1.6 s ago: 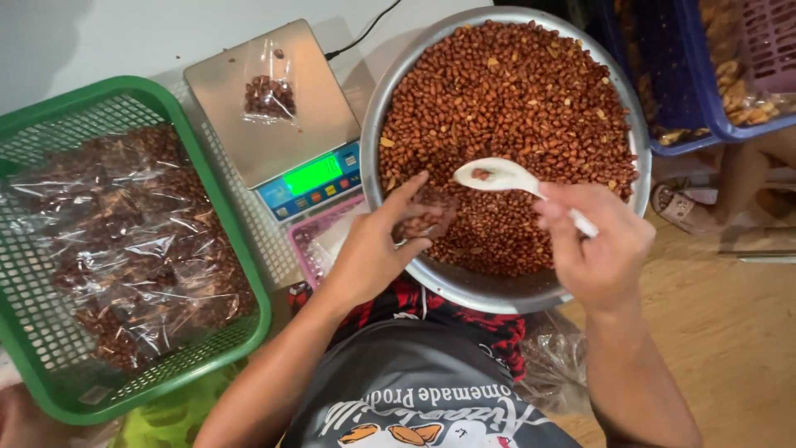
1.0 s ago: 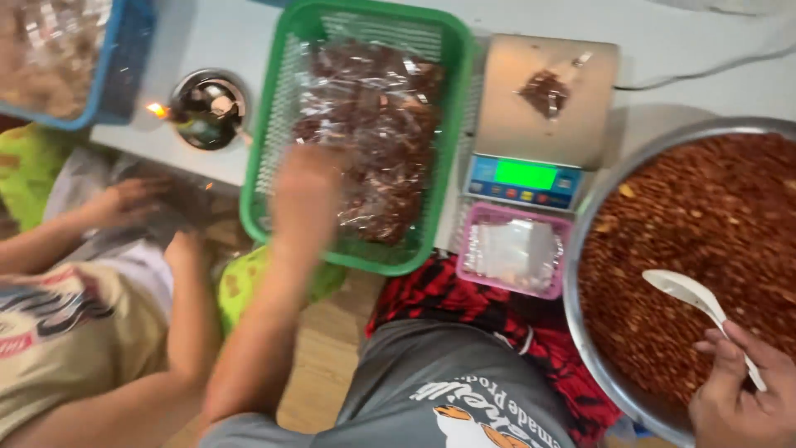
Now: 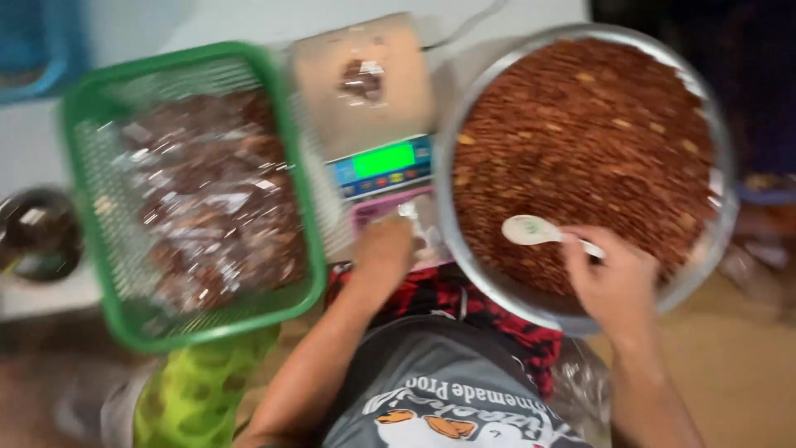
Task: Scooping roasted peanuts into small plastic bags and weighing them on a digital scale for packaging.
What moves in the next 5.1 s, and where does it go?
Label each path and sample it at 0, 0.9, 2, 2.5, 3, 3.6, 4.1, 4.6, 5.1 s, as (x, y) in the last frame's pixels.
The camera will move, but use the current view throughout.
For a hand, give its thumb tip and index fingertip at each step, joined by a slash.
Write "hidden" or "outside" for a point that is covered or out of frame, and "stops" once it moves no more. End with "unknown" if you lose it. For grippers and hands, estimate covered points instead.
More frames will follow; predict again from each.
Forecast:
white plastic spoon: (547, 233) (566, 236) (666, 230) (588, 238) (528, 230) (561, 227) (527, 230) (566, 225) (598, 198)
small clear peanut bag: (362, 78) (362, 78) (362, 78) (347, 46) (439, 180) (479, 220) (426, 212) (470, 221) (489, 224)
small clear peanut bag: (408, 219) (454, 214) (512, 201) (359, 81) (346, 85) stops
left hand: (422, 243)/(402, 237) (461, 221)/(450, 186) (515, 190)/(525, 194) (374, 47)/(357, 30) (455, 188)/(401, 98) (488, 252)/(491, 173) (444, 230)/(432, 164) (479, 246)/(482, 180) (501, 238)/(504, 196)
right hand: (571, 238)/(567, 232) (602, 238)/(588, 232) (690, 274)/(687, 266) (612, 259)/(607, 248) (539, 232)/(536, 232) (586, 232)/(573, 230) (553, 230)/(542, 229) (601, 227)/(585, 228) (634, 244)/(617, 238)

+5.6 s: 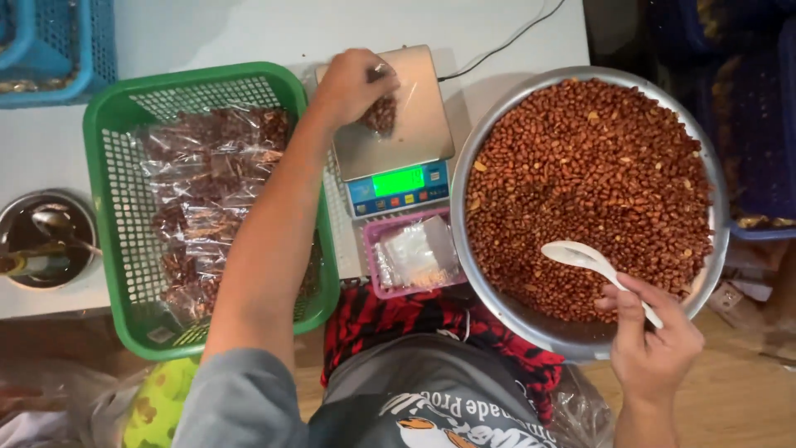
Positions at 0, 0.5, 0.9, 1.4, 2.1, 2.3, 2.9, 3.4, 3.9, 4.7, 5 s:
white plastic spoon: (597, 263) (550, 248) (553, 248) (550, 258) (545, 254) (560, 259) (627, 280) (603, 273) (646, 253) (569, 259) (547, 246)
small clear peanut bag: (381, 112) (372, 120) (372, 120) (372, 120) (372, 120) (372, 120) (372, 120) (372, 120) (372, 120) (145, 151) (189, 257)
small clear peanut bag: (377, 77) (36, 248) (178, 253) hidden hidden hidden hidden hidden hidden hidden hidden
small clear peanut bag: hidden hidden hidden (410, 231) (435, 234) (487, 223) (543, 263) (542, 261) (523, 239) (374, 119) (374, 119)
left hand: (395, 77)/(378, 83) (88, 280)/(103, 259) (194, 255)/(170, 239) (430, 261)/(409, 252) (439, 249)/(431, 234) (464, 239)/(476, 209) (528, 246)/(539, 247) (541, 255)/(542, 241) (516, 238)/(525, 238) (154, 173)/(166, 165) (185, 259)/(185, 232)
right hand: (625, 292)/(622, 279) (577, 253)/(579, 253) (577, 253)/(578, 253) (575, 267)/(569, 260) (560, 255)/(548, 251) (589, 262)/(576, 258) (667, 289)/(648, 280) (637, 281)/(622, 274) (668, 298)/(668, 290) (594, 269)/(597, 266) (576, 255)/(571, 251)

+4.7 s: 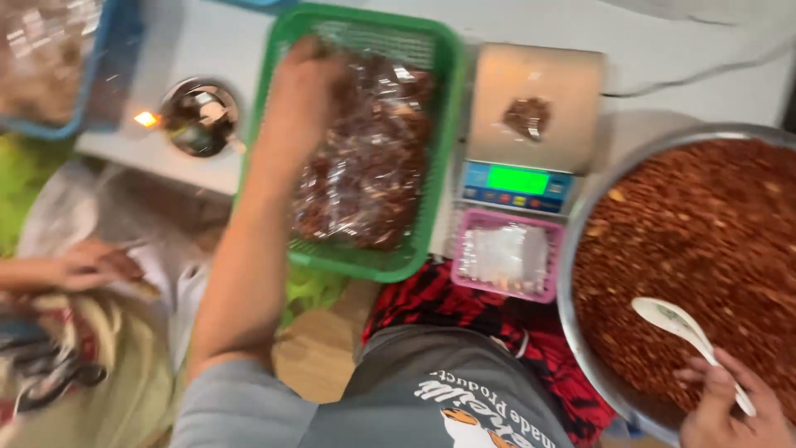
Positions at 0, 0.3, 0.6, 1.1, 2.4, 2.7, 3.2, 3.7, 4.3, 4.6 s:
white plastic spoon: (688, 329) (665, 306) (675, 321) (702, 363) (741, 380) (763, 389) outside (654, 311) outside (748, 354)
small clear peanut bag: (333, 72) (318, 179) (324, 175) hidden hidden hidden hidden hidden hidden hidden
small clear peanut bag: (527, 117) (527, 117) (527, 117) (527, 117) (527, 117) (527, 117) (527, 117) (527, 117) (527, 117) (533, 78)
small clear peanut bag: hidden hidden hidden (515, 244) (663, 317) (653, 305) (662, 311) (583, 251) (636, 296) (539, 118)
left hand: (330, 94)/(343, 90) (315, 179)/(323, 156) (345, 190)/(330, 160) (509, 255)/(502, 251) (669, 292)/(679, 300) (658, 304)/(649, 291) (665, 337)/(681, 314) (601, 279)/(609, 234) (649, 294)/(654, 294) (565, 79)/(542, 103)
right hand: (717, 350)/(718, 349) (699, 328)/(692, 322) (707, 346)/(701, 337) (722, 362)/(724, 365) outside/(775, 394) outside (792, 403)/(787, 389) (682, 332)/(671, 320) outside (780, 402)/(780, 389)

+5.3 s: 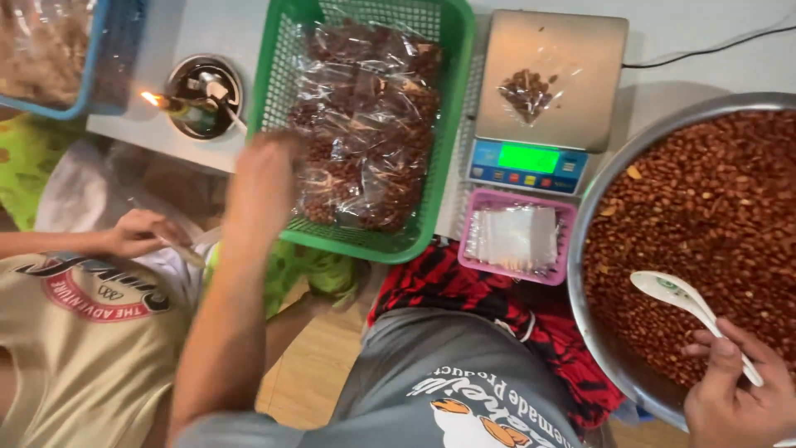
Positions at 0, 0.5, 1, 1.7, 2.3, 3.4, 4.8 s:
white plastic spoon: (690, 300) (700, 304) (696, 340) (689, 312) (744, 347) (756, 321) (663, 299)
small clear peanut bag: (296, 152) (323, 174) hidden hidden hidden hidden hidden
small clear peanut bag: (530, 92) (530, 92) (530, 92) (530, 92) (530, 92) (530, 92) (565, 195)
small clear peanut bag: hidden hidden (535, 223) (636, 237) (674, 284) (735, 308) (572, 90)
left hand: (284, 171)/(296, 162) (348, 202)/(313, 174) (518, 241)/(506, 238) (599, 251)/(607, 226) (634, 269)/(643, 270) (695, 331)/(714, 293) (578, 220)/(572, 119)
right hand: (730, 327)/(725, 323) (739, 337)/(734, 327) (721, 348)/(719, 347) (727, 331)/(709, 317) (790, 372)/(768, 353) (773, 367)/(756, 353) (689, 309)/(673, 307)

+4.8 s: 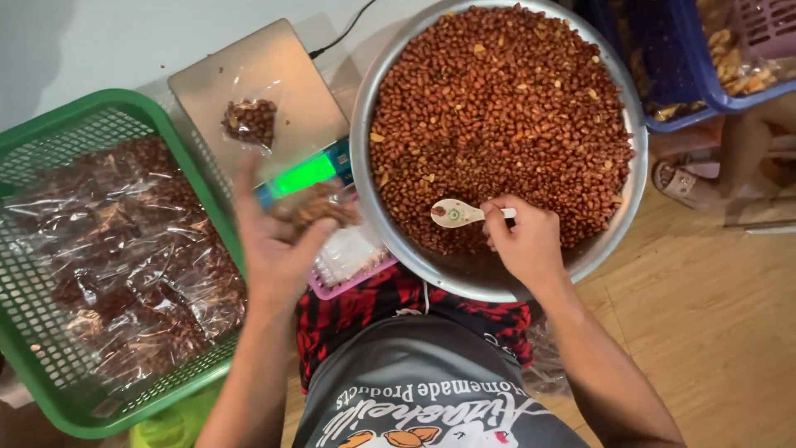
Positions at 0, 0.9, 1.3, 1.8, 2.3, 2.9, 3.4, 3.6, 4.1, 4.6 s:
white plastic spoon: (471, 214) (506, 183) (529, 196) (470, 222) hidden hidden hidden (490, 234) (483, 243) (462, 232)
small clear peanut bag: (313, 209) (453, 216) (265, 130) (253, 115) (253, 115) (253, 115) (253, 115) (253, 115) (208, 78) (173, 309)
small clear peanut bag: (250, 119) (250, 119) (226, 122) (191, 127) (454, 234) (454, 237) (460, 248) (405, 223) (252, 126) (252, 126)
left hand: (338, 222)/(256, 152) (461, 245)/(449, 169) (302, 120)/(305, 131) (219, 118)/(182, 90) (474, 248)/(479, 205) (474, 241)/(474, 212) (470, 233)/(475, 234) (406, 201)/(396, 205) (218, 74)/(207, 57) outside
right hand: (490, 209)/(482, 213) (541, 204)/(528, 210) (564, 218)/(558, 208) (496, 236)/(487, 223) (497, 263)/(476, 245) (494, 262)/(474, 249) (487, 253)/(475, 222) (505, 247)/(504, 209) (508, 250)/(502, 225) (482, 228)/(479, 209)

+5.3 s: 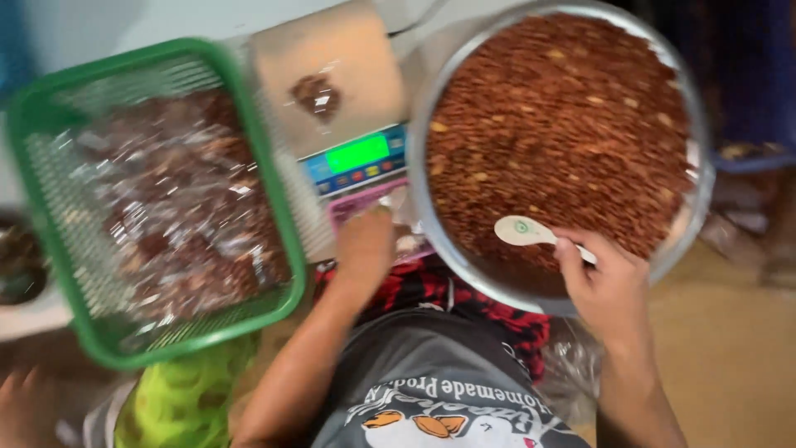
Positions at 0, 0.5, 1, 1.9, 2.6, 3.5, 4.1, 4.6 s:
white plastic spoon: (541, 234) (510, 223) (549, 229) (589, 235) (593, 217) (511, 220) (531, 216) (589, 202)
small clear peanut bag: (316, 95) (316, 95) (316, 95) (316, 95) (316, 95) (287, 45) (455, 201) (506, 221)
small clear peanut bag: (393, 204) (361, 218) (462, 212) (498, 228) (519, 220) (334, 78) stops
left hand: (387, 230)/(384, 229) (387, 232)/(367, 246) (442, 207)/(454, 198) (489, 206)/(494, 204) (525, 239)/(532, 206) (303, 58)/(282, 16) (466, 233)/(448, 142) (517, 249)/(525, 177)
right hand: (566, 242)/(560, 235) (516, 219)/(509, 219) (582, 232)/(568, 223) (629, 238)/(611, 231) (618, 265)/(609, 255) (530, 224)/(528, 223) (562, 219)/(548, 217) (609, 243)/(603, 237)

